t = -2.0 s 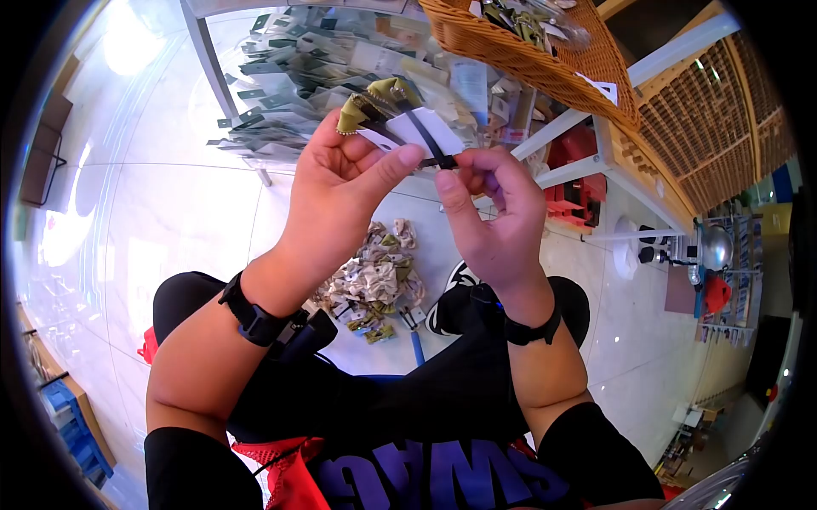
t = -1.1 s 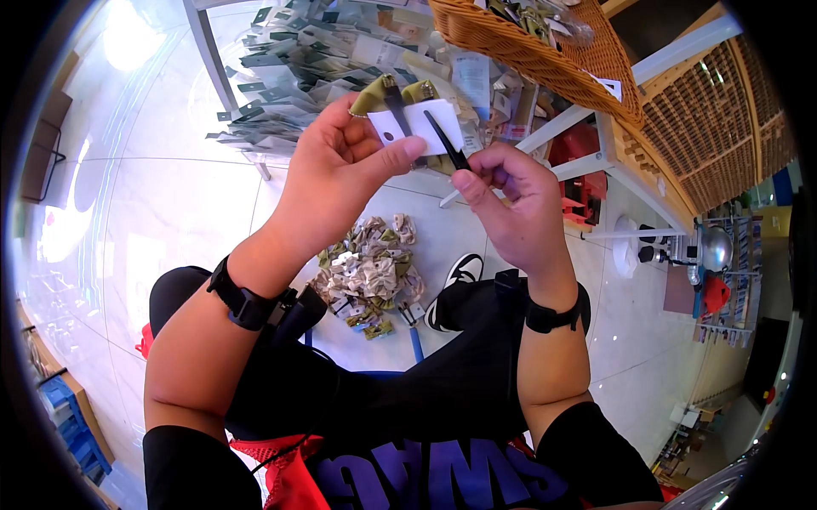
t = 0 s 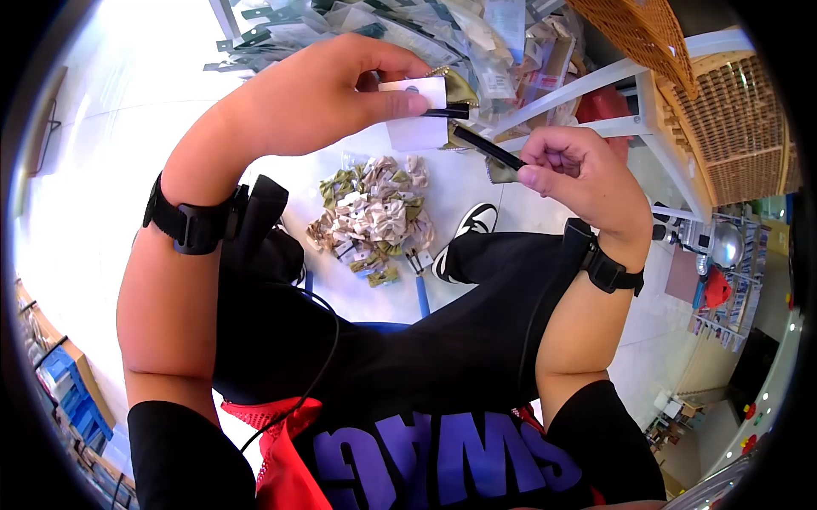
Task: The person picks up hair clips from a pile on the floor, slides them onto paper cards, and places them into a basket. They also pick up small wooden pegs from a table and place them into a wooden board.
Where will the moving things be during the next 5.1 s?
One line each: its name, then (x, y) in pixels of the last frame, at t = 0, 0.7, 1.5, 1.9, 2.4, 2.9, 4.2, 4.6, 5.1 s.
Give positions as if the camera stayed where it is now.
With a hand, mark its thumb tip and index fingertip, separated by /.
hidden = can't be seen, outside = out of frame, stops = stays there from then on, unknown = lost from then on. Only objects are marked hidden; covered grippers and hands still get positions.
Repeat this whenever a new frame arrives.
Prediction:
white card with olive green bow clip: (423, 110) (438, 163) (455, 145) (479, 146) (468, 124) (421, 167) hidden hidden hidden
olive green bow hair clip: (489, 149) (438, 186) (462, 168) (504, 161) (508, 146) (432, 177) hidden hidden hidden
left hand: (423, 105)/(419, 79) (436, 156)/(429, 139) (449, 126)/(445, 126) (456, 117)/(472, 121) (448, 98)/(471, 91) (418, 162)/(417, 145) (405, 170)/(394, 159) (407, 169)/(393, 162) (496, 109)/(515, 100)
right hand: (520, 170)/(531, 169) (466, 201)/(466, 188) (526, 94)/(470, 127) (511, 114)/(479, 93) (517, 128)/(509, 86) (485, 130)/(491, 105) unknown

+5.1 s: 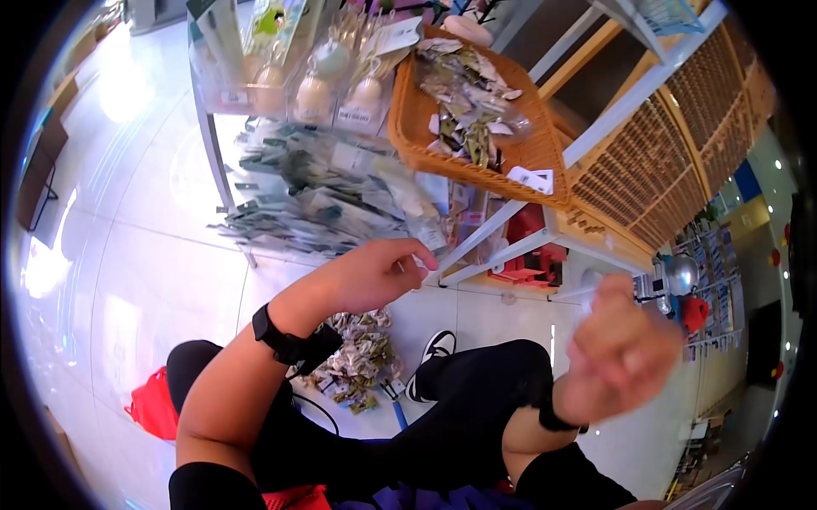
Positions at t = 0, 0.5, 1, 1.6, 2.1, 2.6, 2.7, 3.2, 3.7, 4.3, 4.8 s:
clear plastic bag of hair clips: (449, 87) (449, 87) (440, 78) (376, 191) (368, 275) (340, 340) (346, 339) stops
white bow hair clips on card: hidden hidden hidden hidden hidden hidden hidden (487, 86) (487, 86) (487, 86) (488, 67)
left hand: (415, 281)/(428, 270) (372, 293)/(381, 276) (370, 291)/(378, 273) (314, 178)/(399, 246) (355, 278)/(366, 251) (326, 247)/(315, 236) (327, 248)/(316, 235) outside unknown
right hand: (615, 377)/(619, 356) (443, 86)/(437, 87) (445, 67)/(445, 66) (435, 240)/(416, 254) (385, 262)/(393, 226) (348, 335)/(356, 331) (360, 340)/(370, 331) (339, 344)/(337, 344) (492, 235)/(488, 195) (504, 87)/(500, 84) (502, 66)/(500, 64)

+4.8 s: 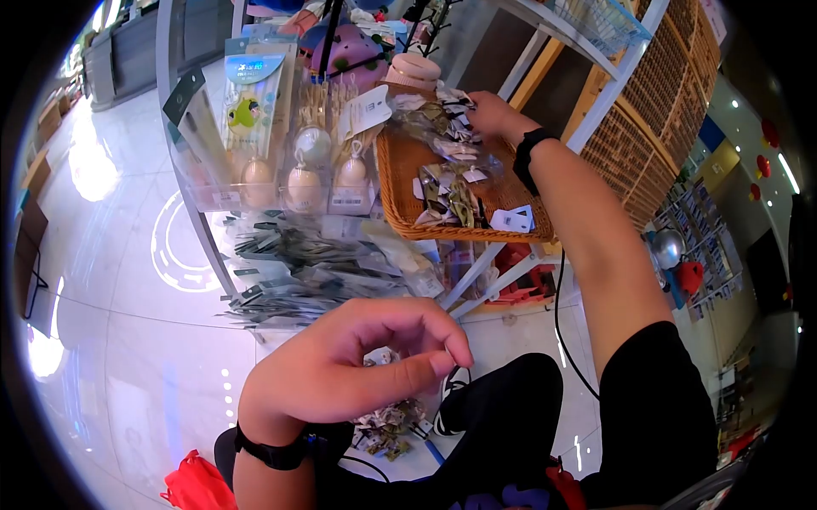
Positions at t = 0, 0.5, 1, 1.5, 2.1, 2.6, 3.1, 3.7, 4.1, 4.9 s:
white bow hair clips on card: (452, 115) (429, 207) (402, 322) (392, 352) (398, 378) hidden hidden hidden hidden hidden
left hand: (443, 368)/(461, 361) (405, 271)/(420, 256) (408, 338)/(406, 313) (391, 358)/(379, 347) (401, 357)/(391, 348) (399, 324)/(395, 322) (417, 332)/(422, 324) (398, 345)/(403, 340) (397, 347)/(402, 341) (409, 339)/(416, 331)
right hand: (465, 112)/(462, 109) (479, 215)/(440, 189) (435, 321)/(424, 289) (413, 316)/(407, 310) (410, 338)/(407, 330) (412, 323)/(409, 319) (490, 199)/(470, 192) (466, 135)/(462, 128) (475, 143)/(456, 115) (468, 135)/(462, 118)

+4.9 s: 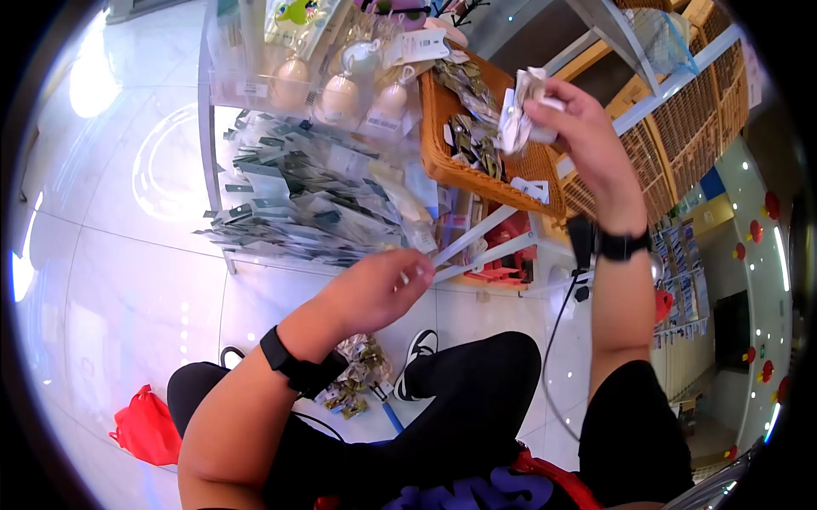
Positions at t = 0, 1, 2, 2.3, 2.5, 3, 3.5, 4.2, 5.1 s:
white card with cream bow clip: (525, 110) (438, 274) (419, 271) (428, 289) (424, 295) (426, 273) (423, 273) (416, 276) (406, 309)
cream bow hair clip: (527, 112) (448, 271) (423, 273) (436, 272) (435, 276) (435, 257) (433, 259) (428, 275) (418, 299)
left hand: (416, 286)/(423, 279) (427, 270)/(436, 241) (423, 283)/(413, 233) (404, 291)/(415, 288) (410, 298)/(416, 302) (420, 283)/(419, 257) (421, 283)/(422, 258) (411, 277)/(409, 256) (404, 289)/(400, 290)
right hand: (527, 99)/(520, 83) (457, 291)/(466, 275) (446, 295)/(440, 269) (462, 279)/(445, 256) (451, 277)/(429, 265) (457, 274)/(450, 246) (463, 265)/(444, 270) (448, 294)/(434, 274) (434, 294)/(434, 312)

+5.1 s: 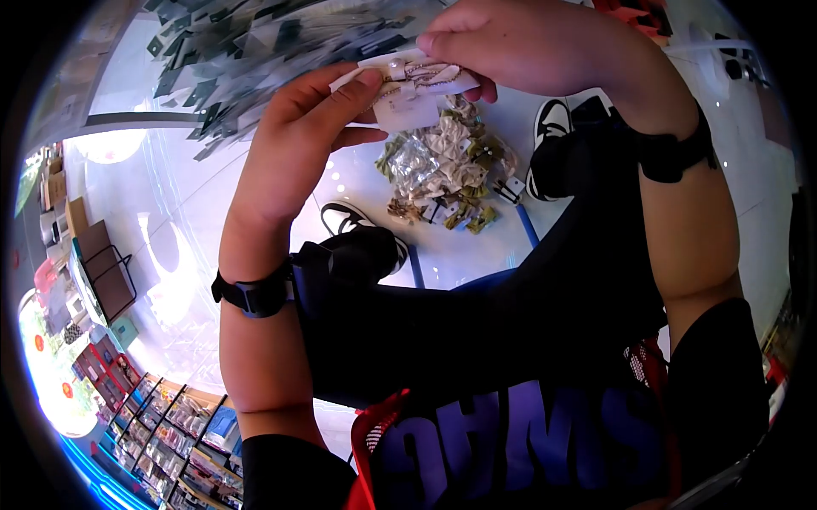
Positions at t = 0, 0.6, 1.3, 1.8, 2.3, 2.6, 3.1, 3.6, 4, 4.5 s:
white card with cream bow clip: (408, 94) (421, 83) (451, 83) outside (320, 55) (296, 15) (295, 26) (297, 26) (272, 25) (287, 19)
cream bow hair clip: (411, 70) (424, 87) (452, 87) (340, 4) (333, 39) (302, 20) (298, 22) (303, 21) (279, 23) (294, 16)
left hand: (360, 67)/(383, 68) (409, 93)/(391, 59) (428, 88)/(421, 63) (301, 41)/(282, 38) (289, 60)/(301, 60) (285, 50)/(298, 47) (276, 55)/(284, 52) (280, 54)/(285, 51) (266, 58)/(274, 41) (272, 56)/(279, 43)
right hand: (432, 46)/(464, 80) (478, 91)/(469, 68) (519, 96)/(528, 81) (377, 59)/(408, 58) (340, 67)/(368, 63) (336, 57)/(363, 56) (344, 55)/(368, 55) (344, 57)/(366, 50) (328, 26)/(355, 9) (340, 24)/(368, 13)

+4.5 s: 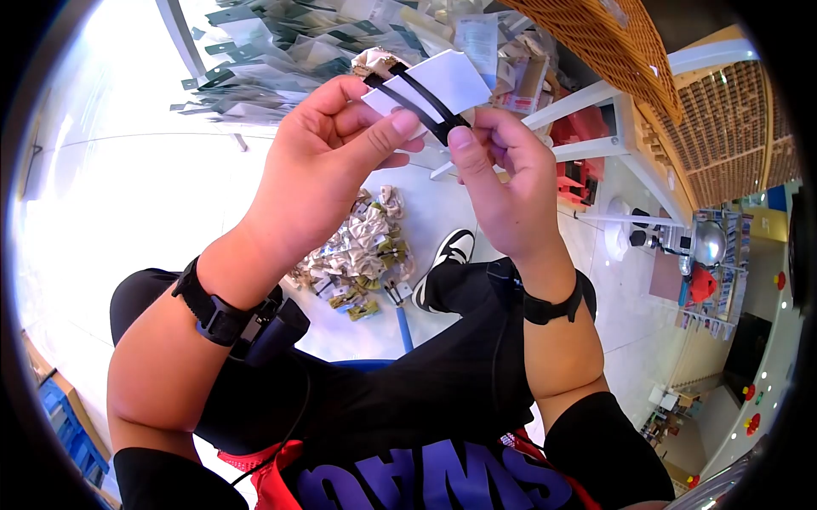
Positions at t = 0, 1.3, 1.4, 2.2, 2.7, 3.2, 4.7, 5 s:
white card with cream bow clip: (421, 93) (414, 85) (408, 87) (405, 94) (418, 122) (413, 116) (358, 130) (369, 151)
cream bow hair clip: (428, 97) (445, 95) (441, 97) (435, 98) (444, 112) (441, 111) (428, 154) (415, 168)
left hand: (403, 114)/(400, 102) (396, 103)/(401, 101) (396, 103)/(400, 102) (396, 112)/(391, 110) (399, 115)/(389, 116) (397, 121)/(390, 115) (346, 120)/(344, 108) (359, 139)/(361, 125)
right hand: (450, 131)/(457, 131) (475, 122)/(468, 156) (472, 121)/(466, 157) (457, 121)/(447, 152) (461, 121)/(446, 150) (465, 119)/(444, 152) (450, 166)/(472, 178) (437, 177)/(458, 184)

